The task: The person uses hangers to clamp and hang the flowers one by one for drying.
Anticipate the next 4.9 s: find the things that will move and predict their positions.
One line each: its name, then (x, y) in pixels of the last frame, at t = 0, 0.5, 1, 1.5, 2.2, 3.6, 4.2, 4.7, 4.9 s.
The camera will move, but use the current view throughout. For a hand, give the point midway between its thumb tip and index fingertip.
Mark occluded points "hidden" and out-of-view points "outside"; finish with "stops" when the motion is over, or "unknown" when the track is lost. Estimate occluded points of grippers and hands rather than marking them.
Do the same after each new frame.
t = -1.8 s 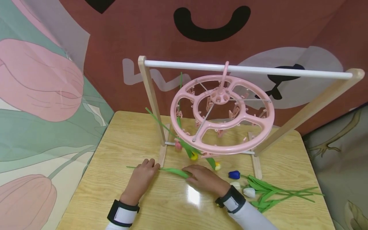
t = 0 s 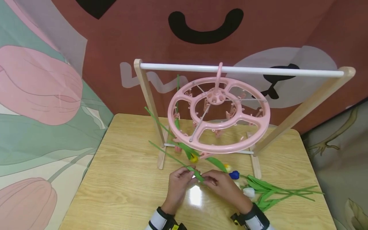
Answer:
pale pink artificial tulip: (191, 169) (183, 166) (179, 167) (182, 171) (192, 171) (201, 162) (192, 154) (198, 154) (203, 156)
round pink clip hanger: (219, 114) (219, 114) (219, 114) (219, 115) (218, 115) (202, 114) (203, 113) (208, 113) (209, 113)
left hand: (196, 171) (190, 169) (185, 170) (192, 177) (204, 178) (206, 161) (207, 161) (204, 164) (202, 164)
right hand: (203, 180) (207, 182) (243, 166) (247, 142) (242, 147) (215, 158) (215, 160) (225, 160) (228, 161)

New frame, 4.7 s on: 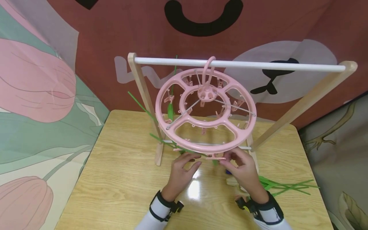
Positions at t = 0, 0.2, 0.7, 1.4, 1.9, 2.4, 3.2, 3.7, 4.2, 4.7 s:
pale pink artificial tulip: (198, 154) (203, 155) (219, 163) stops
dark blue artificial tulip: (229, 171) (229, 171) (229, 171) (229, 171) (229, 171) (229, 171) (229, 171) (229, 171) (256, 174) (254, 174)
left hand: (203, 160) (201, 161) (199, 161) (205, 167) (214, 169) (225, 168) (242, 171) (245, 176) (249, 173) (244, 175)
right hand: (224, 157) (226, 157) (240, 159) (266, 163) (266, 171) (267, 179) (264, 180) (263, 180) (259, 177) (255, 175)

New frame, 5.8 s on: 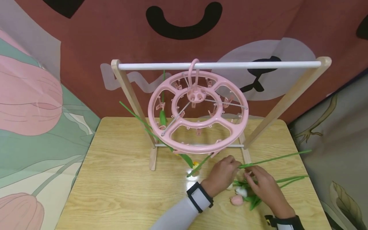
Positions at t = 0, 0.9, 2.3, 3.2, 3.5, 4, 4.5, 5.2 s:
dark blue artificial tulip: (245, 166) (245, 166) (224, 160) (222, 160) (219, 159) (221, 162) (219, 159) (226, 159)
round pink clip hanger: (198, 111) (198, 111) (198, 111) (202, 113) (208, 114) (205, 114) (199, 115) (198, 114)
left hand: (241, 168) (245, 165) (230, 160) stops
right hand: (247, 173) (244, 170) (242, 138) (239, 128) (243, 133) (243, 143) (234, 156) (228, 161)

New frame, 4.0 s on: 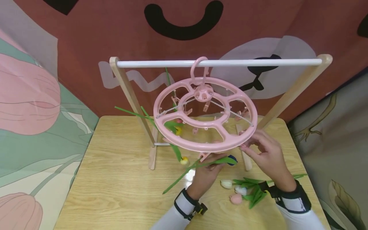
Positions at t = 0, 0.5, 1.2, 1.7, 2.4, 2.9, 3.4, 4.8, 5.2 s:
dark blue artificial tulip: (221, 161) (219, 158) (226, 158) (219, 156) (218, 164) (186, 156) stops
round pink clip hanger: (205, 113) (199, 114) (197, 113) (199, 113) (200, 114) (205, 116) (210, 116) (213, 112) (209, 116)
left hand: (228, 160) (228, 159) (229, 158) (228, 156) (229, 170) (240, 178) (221, 172) (180, 146) (176, 151)
right hand: (243, 142) (234, 155) (228, 160) (251, 136) (245, 122) (252, 127) (252, 137) (223, 160) (268, 155)

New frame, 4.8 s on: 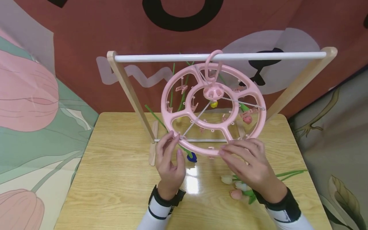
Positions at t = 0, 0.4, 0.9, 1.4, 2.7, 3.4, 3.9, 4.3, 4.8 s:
bluish-white artificial tulip: (241, 185) (241, 185) (241, 185) (241, 185) (241, 185) (241, 185) (252, 173) (252, 167) (246, 167)
left hand: (181, 143) (176, 148) (178, 161) (203, 171) (235, 167) (242, 173) (246, 173) (247, 171) (240, 171)
right hand: (224, 157) (270, 152) (284, 151) (286, 152) (275, 175) (273, 175) (272, 171) (268, 167) (259, 166)

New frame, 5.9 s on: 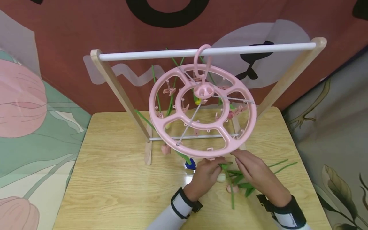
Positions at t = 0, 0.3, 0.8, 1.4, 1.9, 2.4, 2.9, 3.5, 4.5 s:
bluish-white artificial tulip: (225, 168) (216, 167) (204, 162) (205, 156) (205, 156) (205, 156) (205, 156) (200, 154) (205, 155)
left hand: (226, 165) (220, 165) (216, 162) (214, 156) (214, 154) (213, 152) (213, 152) (211, 152) (209, 166)
right hand: (234, 155) (218, 158) (210, 155) (212, 154) (212, 155) (211, 154) (211, 154) (214, 160) (263, 155)

